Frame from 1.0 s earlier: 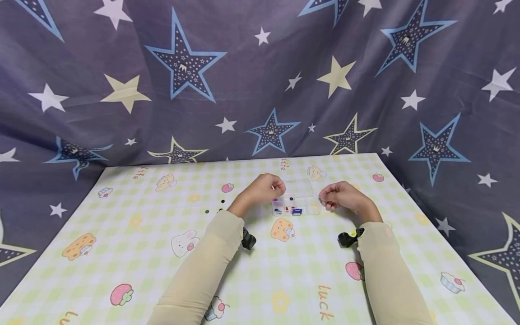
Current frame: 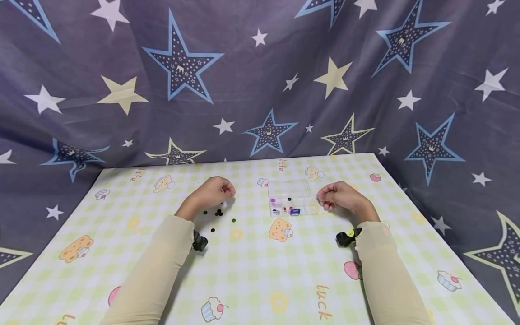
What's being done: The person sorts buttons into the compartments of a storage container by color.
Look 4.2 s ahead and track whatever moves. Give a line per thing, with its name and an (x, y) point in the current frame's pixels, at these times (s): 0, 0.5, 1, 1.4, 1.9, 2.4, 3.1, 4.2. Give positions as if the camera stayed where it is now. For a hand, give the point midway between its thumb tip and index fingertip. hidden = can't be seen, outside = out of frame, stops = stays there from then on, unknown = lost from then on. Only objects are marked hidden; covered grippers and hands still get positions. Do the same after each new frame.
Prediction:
small black button: (222, 203) (222, 203) (221, 203) (221, 200) (234, 195) (253, 191) (274, 190) (285, 203)
left hand: (228, 193) (214, 199) (215, 203) (214, 201) (227, 195) (245, 191) (265, 190) (249, 193)

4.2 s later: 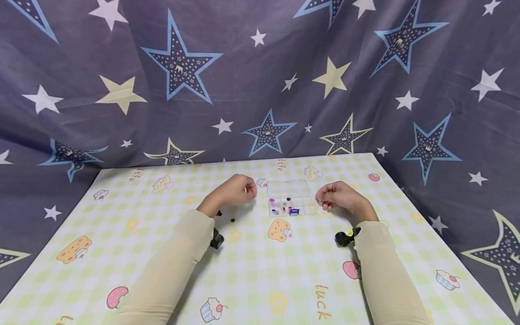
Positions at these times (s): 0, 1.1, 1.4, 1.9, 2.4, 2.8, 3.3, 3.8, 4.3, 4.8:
small black button: (219, 211) (218, 210) (218, 210) (226, 202) (241, 197) (254, 193) (270, 193) (284, 195) (283, 201) (283, 201)
left hand: (248, 193) (211, 210) (209, 205) (218, 198) (233, 194) (247, 190) (262, 190) (275, 193) (268, 193) (237, 200)

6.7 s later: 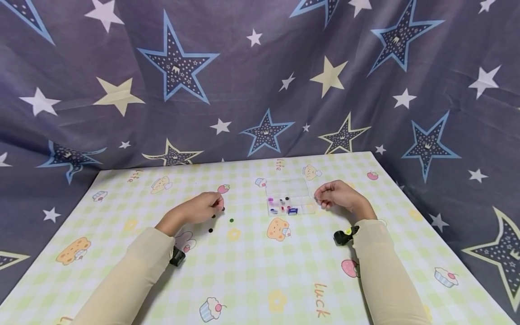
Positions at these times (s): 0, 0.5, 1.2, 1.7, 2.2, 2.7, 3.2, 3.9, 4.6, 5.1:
small black button: (223, 209) (235, 203) (264, 195) (281, 194) (282, 197) stops
small black button: (210, 230) (210, 230) (210, 230) (210, 230) (210, 230) (210, 230) (210, 230) (210, 230) (212, 229) (221, 216)
left hand: (215, 207) (228, 201) (256, 192) (272, 192) (276, 192) (254, 196) (220, 206) (205, 228) (203, 226) (213, 214)

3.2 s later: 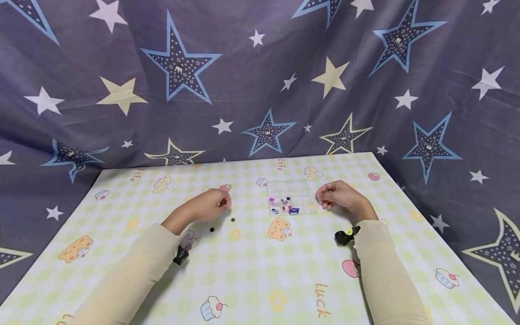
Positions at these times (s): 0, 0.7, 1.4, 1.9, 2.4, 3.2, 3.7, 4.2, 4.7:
small black button: (212, 229) (212, 229) (213, 228) (223, 216) (241, 206) (273, 193) (288, 192) (285, 198) (285, 198)
left hand: (222, 205) (207, 228) (205, 225) (215, 213) (233, 204) (264, 191) (278, 191) (272, 192) (239, 206)

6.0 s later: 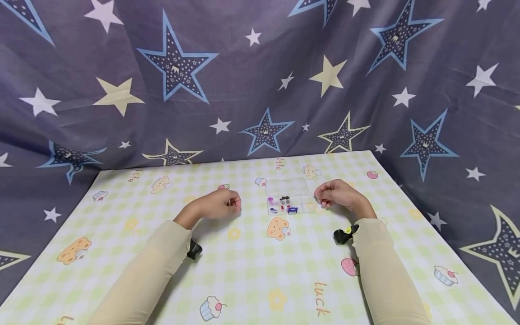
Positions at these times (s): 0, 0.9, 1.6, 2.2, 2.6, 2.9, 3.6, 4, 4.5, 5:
small green button: (241, 210) (270, 198) (295, 200) hidden hidden hidden hidden hidden hidden hidden
small green button: (213, 216) (213, 216) (213, 216) (213, 216) (213, 216) (213, 216) (213, 216) (213, 216) (226, 206) (244, 202)
left hand: (233, 209) (263, 195) (289, 198) (288, 197) (263, 197) (239, 198) (208, 214) (207, 211) (219, 202) (237, 199)

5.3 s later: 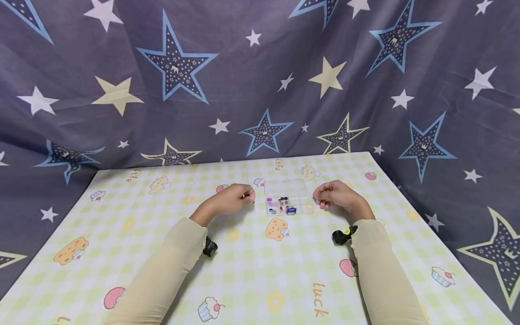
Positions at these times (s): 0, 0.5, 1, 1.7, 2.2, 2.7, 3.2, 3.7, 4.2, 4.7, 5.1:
small green button: (253, 202) (272, 201) (290, 202) hidden hidden hidden hidden hidden hidden hidden hidden
small green button: (202, 213) (202, 213) (202, 213) (202, 213) (202, 213) (202, 213) (202, 213) (203, 215) (206, 216) (219, 206) (241, 197)
left hand: (246, 199) (265, 200) (283, 199) (284, 197) (243, 199) (202, 205) (196, 210) (197, 212) (199, 213) (212, 204) (234, 196)

